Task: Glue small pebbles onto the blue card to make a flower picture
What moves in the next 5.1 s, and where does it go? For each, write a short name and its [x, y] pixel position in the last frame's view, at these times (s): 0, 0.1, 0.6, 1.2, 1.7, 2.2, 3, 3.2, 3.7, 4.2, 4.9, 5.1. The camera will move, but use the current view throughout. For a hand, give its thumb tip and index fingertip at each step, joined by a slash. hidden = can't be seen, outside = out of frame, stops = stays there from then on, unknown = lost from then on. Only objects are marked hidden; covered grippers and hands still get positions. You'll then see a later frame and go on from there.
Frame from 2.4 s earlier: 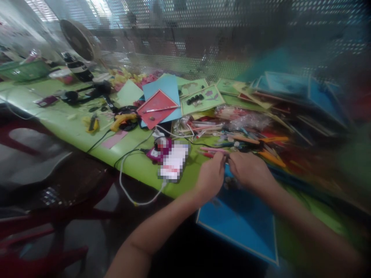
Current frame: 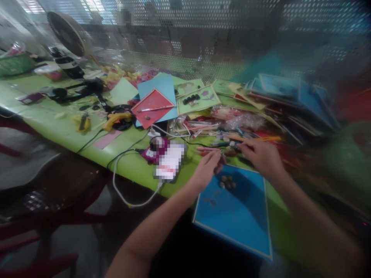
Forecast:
dark pebble: hidden hidden [230, 158] [231, 165] [237, 173] [239, 175] [231, 195] stops
left hand: [225, 149]/[222, 162] [225, 148]/[222, 162] [225, 150]/[223, 164] [229, 160]/[223, 170] [236, 170]/[228, 179] [234, 167]/[229, 177] [216, 156]/[220, 166] [216, 156]/[221, 165] [213, 158]/[222, 165] [218, 172]/[237, 176] [205, 171]/[208, 169] [203, 172]/[207, 170]
right hand: [238, 145]/[239, 151] [241, 146]/[237, 150] [230, 155]/[223, 151] [232, 167]/[231, 165] [241, 175]/[236, 171] [241, 179]/[241, 172] [234, 200]/[233, 195] [235, 200]/[233, 195] [245, 194]/[246, 188] [229, 192]/[226, 187] [216, 147]/[213, 145] [223, 139]/[219, 135]

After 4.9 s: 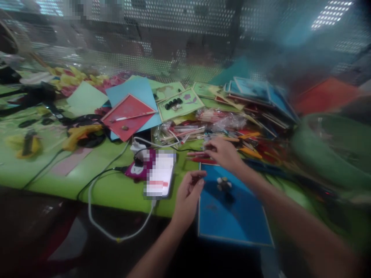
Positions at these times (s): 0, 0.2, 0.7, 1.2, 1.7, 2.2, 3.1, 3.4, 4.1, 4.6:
dark pebble: hidden hidden hidden hidden [220, 157] [223, 171] [234, 208] stops
left hand: [202, 178]/[204, 175] [200, 179]/[202, 176] [200, 181]/[203, 177] [202, 176]/[204, 173] [219, 157]/[216, 158] [225, 172]/[217, 168] [225, 176]/[223, 175] [227, 176]/[223, 175] [196, 158]/[203, 161] [191, 158]/[199, 164]
right hand: [207, 150]/[204, 149] [213, 142]/[207, 138] [230, 151]/[226, 148] [229, 145]/[228, 145] [217, 160]/[216, 159] [223, 175]/[221, 172] [236, 212]/[237, 210] [235, 211]/[237, 211] [269, 178]/[268, 178] [246, 148]/[241, 148]

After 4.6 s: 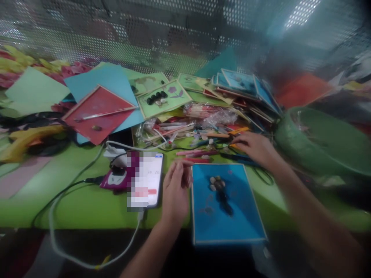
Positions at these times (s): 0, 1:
right hand: [237, 143]/[232, 144] [207, 132]/[202, 133]

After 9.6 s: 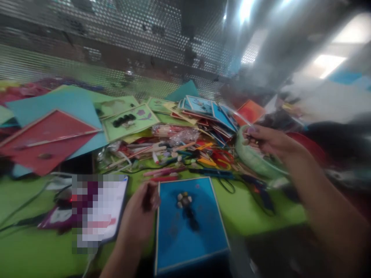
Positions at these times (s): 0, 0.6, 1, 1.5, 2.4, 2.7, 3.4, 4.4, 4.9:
left hand: [151, 182]/[155, 187] [146, 181]/[155, 187] [146, 181]/[155, 187] [145, 180]/[154, 186] [146, 180]/[155, 185] [146, 180]/[154, 186] [146, 180]/[155, 187] [157, 178]/[159, 179] [159, 178]/[158, 180]
right hand: [244, 129]/[239, 136] [165, 163]/[166, 162] [173, 161]/[166, 163] [183, 174]/[184, 175] [187, 153]/[183, 152] [185, 146]/[183, 146] [179, 157]/[177, 157] unknown

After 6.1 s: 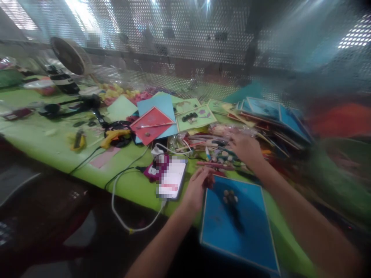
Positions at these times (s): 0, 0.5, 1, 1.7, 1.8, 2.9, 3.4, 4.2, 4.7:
left hand: [210, 168]/[213, 174] [212, 169]/[214, 173] [214, 169]/[215, 172] [240, 173]/[229, 169] [241, 173]/[230, 168] [242, 178]/[238, 181] [240, 177]/[237, 181] [244, 176]/[240, 183] [245, 179]/[242, 187]

